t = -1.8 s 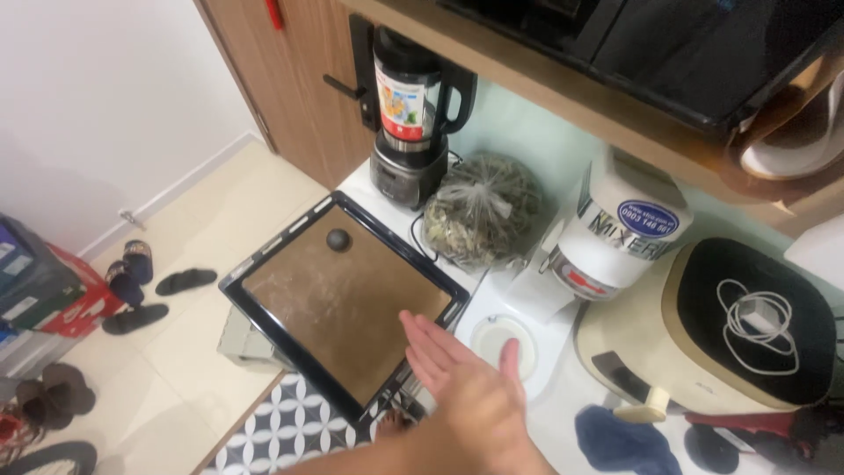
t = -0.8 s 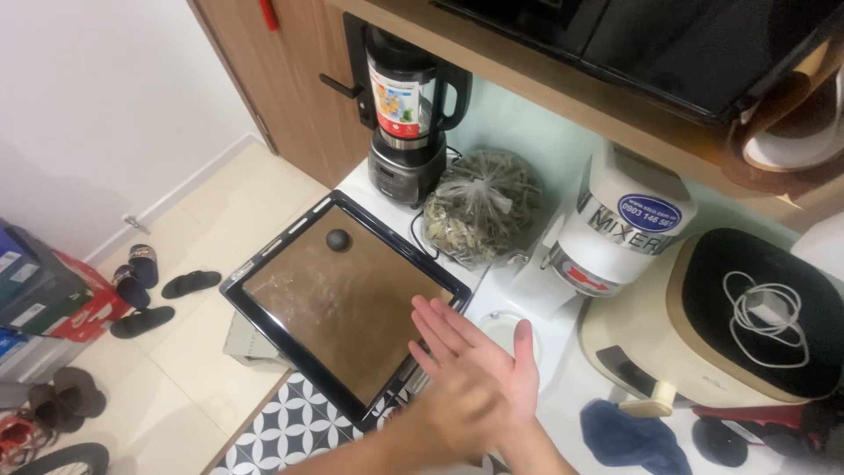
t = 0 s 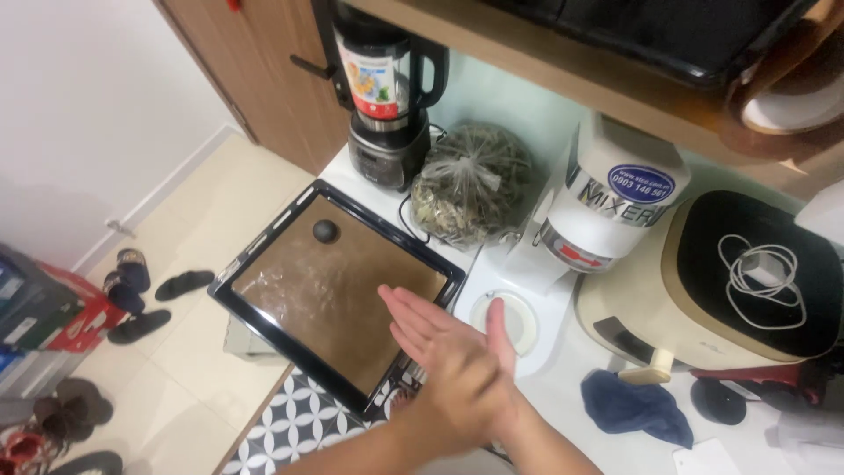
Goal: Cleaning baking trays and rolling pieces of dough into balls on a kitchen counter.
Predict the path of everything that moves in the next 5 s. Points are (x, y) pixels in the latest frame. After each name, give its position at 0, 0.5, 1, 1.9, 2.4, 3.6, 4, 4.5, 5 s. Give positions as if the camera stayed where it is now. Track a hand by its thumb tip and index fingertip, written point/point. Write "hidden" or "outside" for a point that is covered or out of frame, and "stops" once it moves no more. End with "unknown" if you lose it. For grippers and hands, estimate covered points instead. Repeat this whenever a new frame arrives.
left hand: (489, 398)/(489, 379) (490, 406)/(493, 381) (502, 410)/(502, 392) (489, 396)/(486, 379) (499, 419)/(501, 403) (480, 404)/(480, 380) (468, 395)/(467, 380) (465, 388)/(460, 372) (469, 415)/(464, 401)
right hand: (507, 291)/(400, 291) (504, 304)/(398, 301) (530, 300)/(420, 294) (521, 301)/(417, 299) (509, 297)/(402, 298) (484, 291)/(380, 295) (480, 283)/(378, 287) (466, 286)/(363, 296) (465, 290)/(366, 300)

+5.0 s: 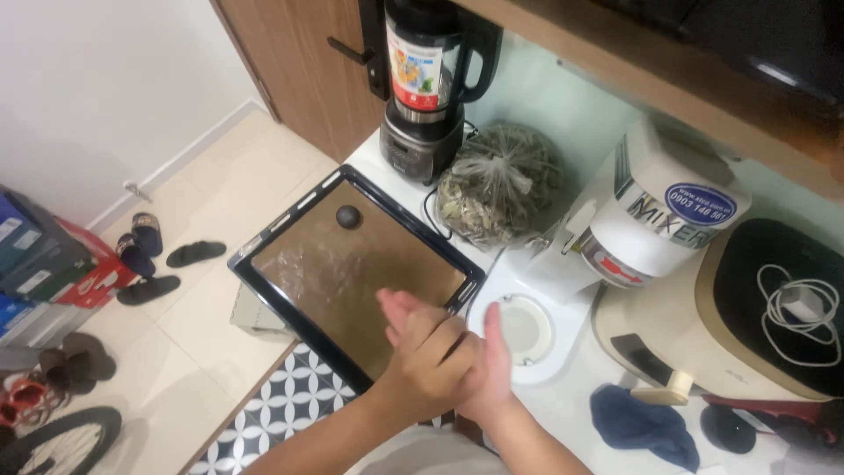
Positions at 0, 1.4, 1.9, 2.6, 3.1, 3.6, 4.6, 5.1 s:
dark dough ball: hidden (434, 344) (362, 316) (305, 271) hidden hidden (292, 262) (292, 262)
left hand: (492, 421)/(491, 407) (440, 373)/(431, 311) (352, 316)/(354, 299) (306, 277)/(293, 246) (468, 380)/(468, 374) outside outside outside
right hand: (499, 296)/(399, 295) (465, 276)/(385, 283) (392, 305)/(375, 309) (376, 349)/(380, 319) (510, 446)/(523, 422) outside outside (609, 405)/(498, 364)

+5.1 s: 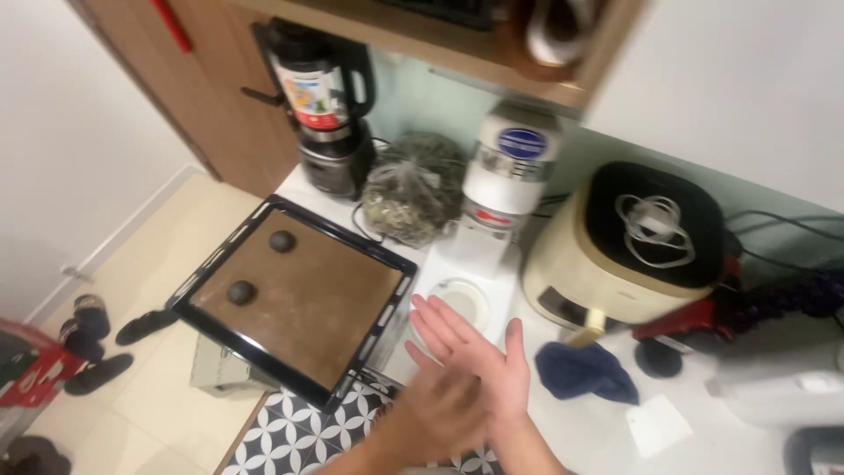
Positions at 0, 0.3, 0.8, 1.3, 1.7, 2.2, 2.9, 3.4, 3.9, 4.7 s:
dark dough ball: (570, 432) (501, 398) (396, 346) (376, 326) hidden hidden hidden hidden hidden hidden
left hand: (487, 410)/(481, 393) (406, 377)/(405, 351) (375, 328)/(363, 314) (392, 323)/(377, 307) (374, 329)/(358, 308) (370, 333)/(357, 315) (368, 337)/(357, 320) (388, 341)/(380, 323) (383, 332)/(377, 313) (393, 318)/(380, 302)
right hand: (514, 319)/(420, 310) (424, 279)/(336, 279) (372, 257)/(295, 266) (368, 243)/(292, 263) (356, 240)/(272, 268) (350, 247)/(271, 273) (352, 247)/(267, 278) (365, 242)/(282, 269) (375, 236)/(290, 261) (386, 231)/(300, 257)

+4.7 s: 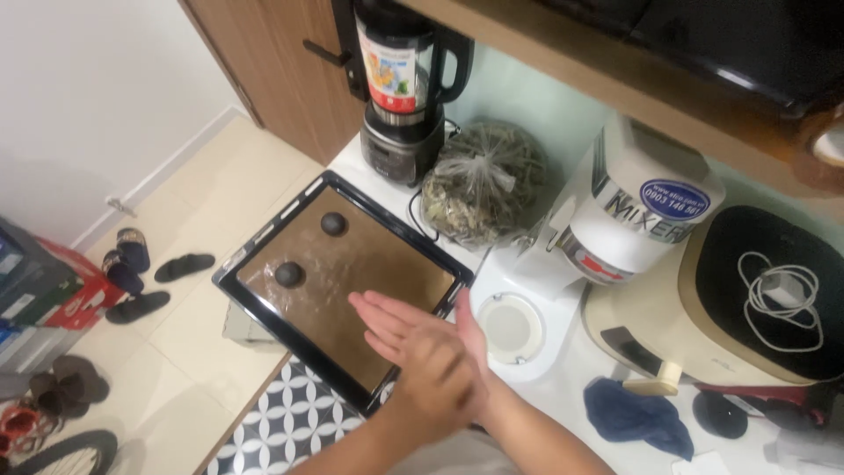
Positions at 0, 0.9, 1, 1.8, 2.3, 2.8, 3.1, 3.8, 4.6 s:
left hand: (466, 375)/(457, 360) (460, 378)/(461, 364) (448, 375)/(450, 359) (453, 366)/(448, 353) (456, 363)/(449, 347) (450, 361)/(446, 346) (451, 364)/(449, 348) (451, 353)/(446, 341) (436, 359)/(432, 306)
right hand: (476, 280)/(372, 293) (466, 279)/(366, 292) (466, 282)/(367, 294) (465, 278)/(364, 294) (460, 276)/(358, 293) (462, 275)/(363, 290) (462, 272)/(366, 286) (459, 272)/(361, 290) (447, 270)/(382, 296)

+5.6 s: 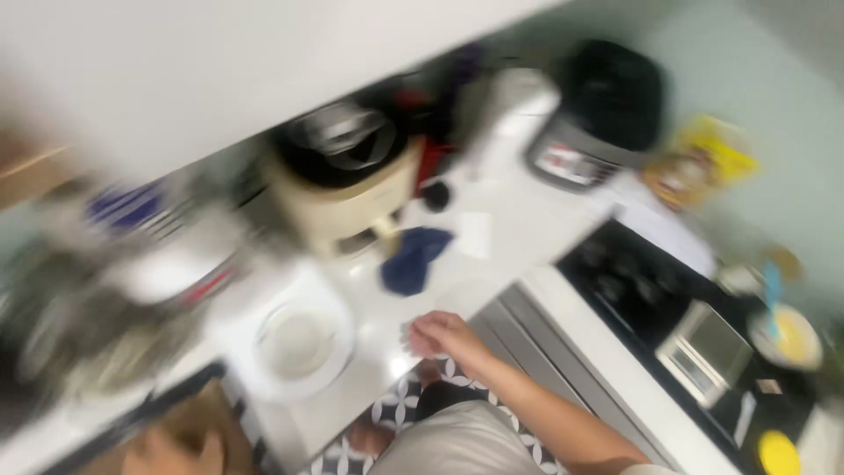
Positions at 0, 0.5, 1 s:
dark dough piece: (593, 256) (611, 235) (583, 221)
right hand: (425, 316)/(414, 328) (588, 249)/(595, 235) (556, 254)/(558, 242)

